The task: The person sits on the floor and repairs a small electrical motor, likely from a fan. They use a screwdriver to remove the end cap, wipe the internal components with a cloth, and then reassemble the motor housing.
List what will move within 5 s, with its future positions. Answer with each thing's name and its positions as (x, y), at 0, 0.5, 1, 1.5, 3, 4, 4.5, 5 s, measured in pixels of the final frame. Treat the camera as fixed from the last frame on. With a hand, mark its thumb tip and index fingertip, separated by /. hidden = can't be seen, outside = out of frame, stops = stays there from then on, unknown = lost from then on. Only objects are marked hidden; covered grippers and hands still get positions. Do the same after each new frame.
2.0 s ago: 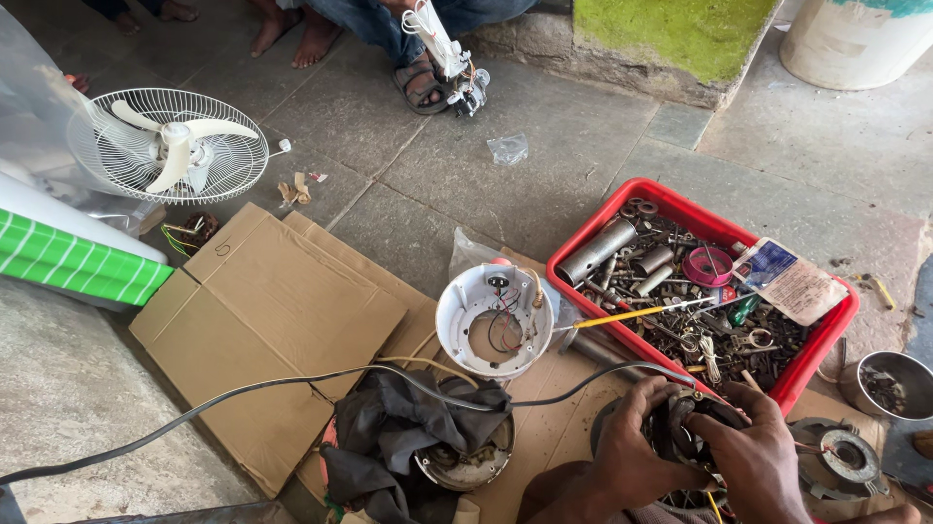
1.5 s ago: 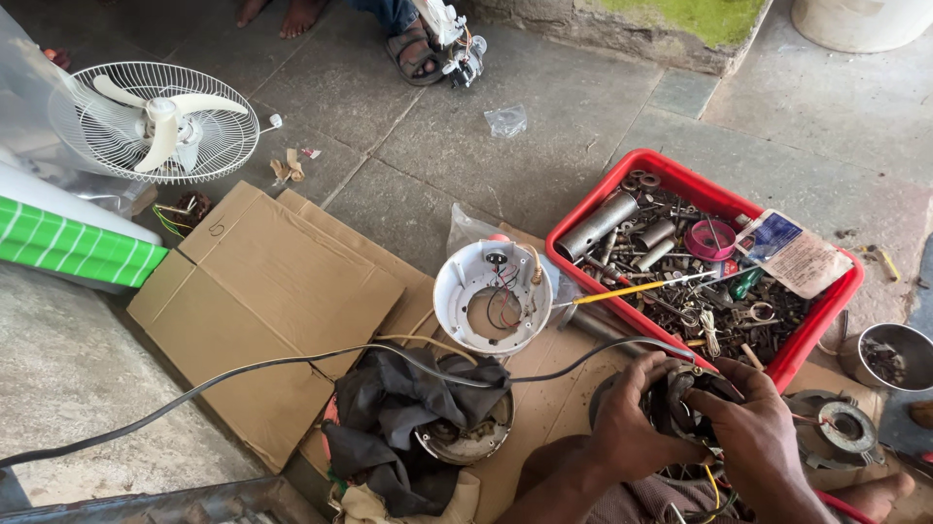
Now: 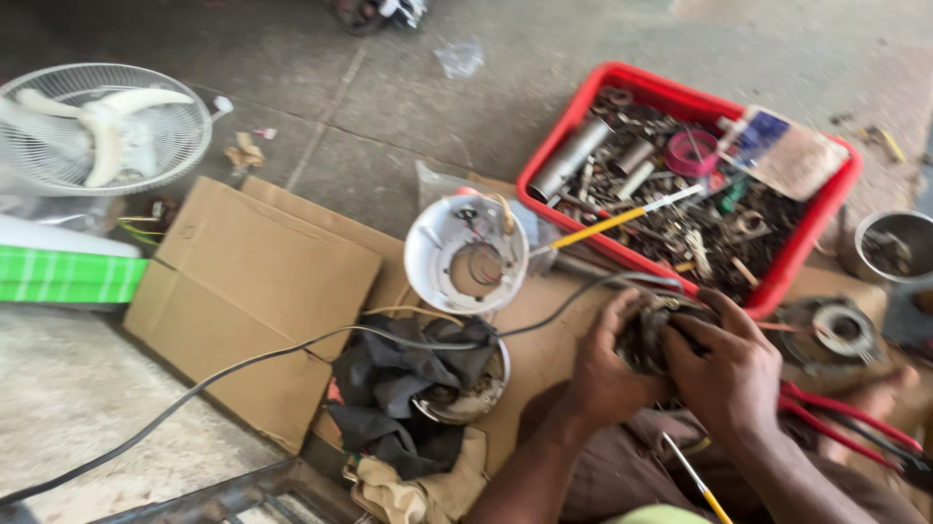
motor stator in round metal housing: (656, 338) (659, 338) (655, 338) (655, 334) (661, 338) (688, 344) (682, 346) (676, 348)
left hand: (683, 378)/(637, 290) (684, 377)/(638, 289) (689, 380)/(639, 287) (689, 379)/(639, 285) (699, 380)/(645, 294) (724, 386)/(661, 291) (727, 381)/(665, 293) (730, 385)/(659, 299)
right hand: (669, 330)/(676, 310) (673, 327)/(678, 308) (675, 323)/(679, 305) (677, 326)/(681, 307) (687, 326)/(692, 315) (733, 351)/(727, 334) (703, 338)/(707, 326) (695, 337)/(704, 335)

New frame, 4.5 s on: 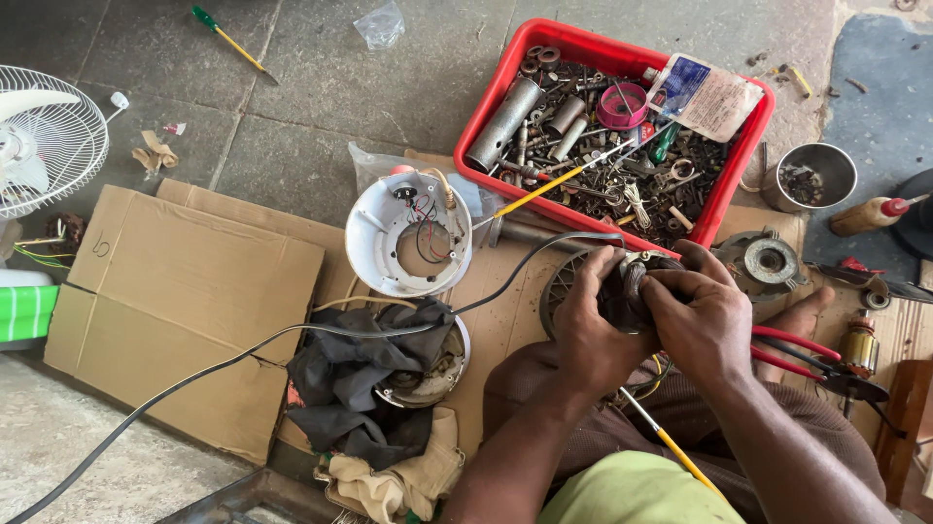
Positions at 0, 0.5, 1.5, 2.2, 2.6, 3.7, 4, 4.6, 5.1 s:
motor stator in round metal housing: (630, 294) (624, 296) (619, 300) (619, 299) (636, 296) (632, 300) (626, 300) (652, 292) (638, 294)
left hand: (673, 321)/(608, 244) (676, 324)/(604, 251) (661, 331)/(604, 259) (665, 328)/(603, 256) (661, 333)/(600, 254) (676, 339)/(603, 253) (656, 336)/(585, 249) (683, 325)/(602, 239) (677, 324)/(609, 238)
right hand: (648, 283)/(651, 272) (641, 284)/(650, 280) (643, 290)/(640, 265) (641, 278)/(641, 269) (693, 271)/(687, 255) (639, 279)/(645, 272) (666, 278)/(663, 273) (722, 280)/(711, 269) (664, 282)/(650, 261)

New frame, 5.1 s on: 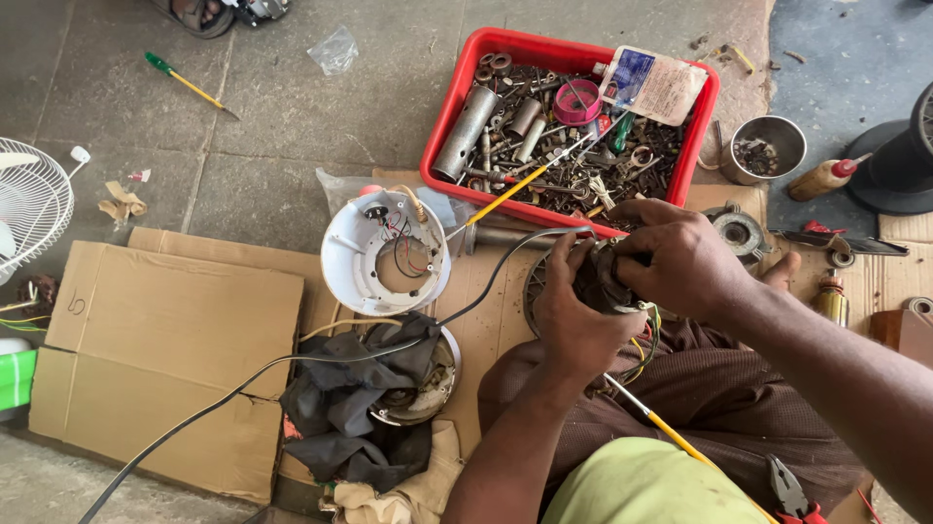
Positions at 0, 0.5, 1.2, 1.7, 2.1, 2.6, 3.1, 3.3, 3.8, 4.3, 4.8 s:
motor stator in round metal housing: (606, 281) (601, 279) (605, 286) (602, 280) (612, 273) (620, 277) (605, 277) (601, 277) (599, 283) (588, 281) (584, 283)
left hand: (646, 306)/(573, 230) (638, 311)/(566, 233) (628, 320)/(549, 240) (625, 318)/(559, 240) (606, 292)/(556, 228) (615, 280)/(613, 241) (593, 273)/(558, 230) (588, 275)/(552, 234) (589, 281)/(546, 251) stops
right hand: (629, 267)/(615, 247) (618, 267)/(616, 253) (728, 211)/(723, 204) (755, 313)/(752, 310) (777, 336)/(772, 332) (785, 337)/(782, 335) (782, 338)/(785, 342) (767, 336)/(767, 331) (621, 284)/(617, 245) (611, 286)/(595, 254) (611, 284)/(590, 262)

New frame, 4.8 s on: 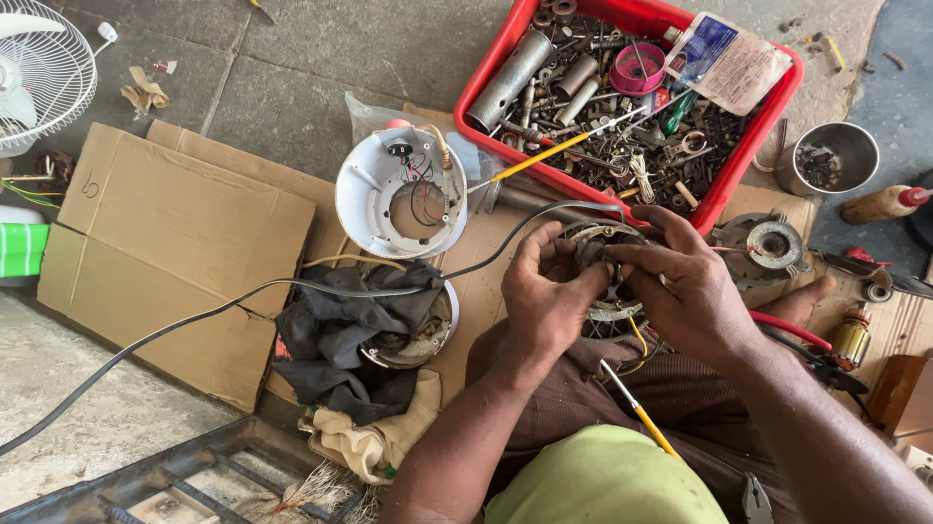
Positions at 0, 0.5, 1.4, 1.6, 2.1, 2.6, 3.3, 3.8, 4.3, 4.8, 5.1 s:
left hand: (603, 263)/(566, 227) (599, 270)/(565, 231) (605, 271)/(568, 235) (605, 271)/(567, 235) (605, 271)/(567, 234) (606, 271)/(574, 236) stops
right hand: (629, 274)/(612, 247) (629, 266)/(619, 243) (624, 274)/(617, 253) (623, 274)/(613, 252) (625, 267)/(615, 244) (627, 269)/(613, 247) (625, 267)/(618, 245) (625, 266)/(617, 245) (626, 262)/(621, 247) (621, 263)/(623, 246) (636, 242)/(633, 232)

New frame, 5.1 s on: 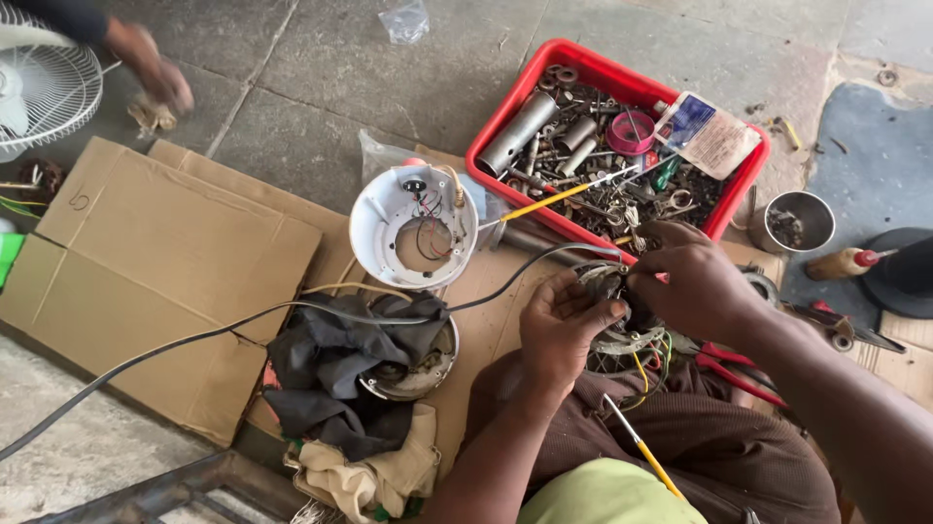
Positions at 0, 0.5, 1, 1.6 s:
motor stator in round metal housing: (612, 303) (629, 301) stops
left hand: (615, 305)/(586, 276) (603, 301)/(576, 268) (599, 285)/(569, 248) (600, 278)/(574, 237)
right hand: (639, 280)/(635, 272) (768, 327)/(765, 310) (806, 398)/(799, 392) (793, 408)/(793, 401)

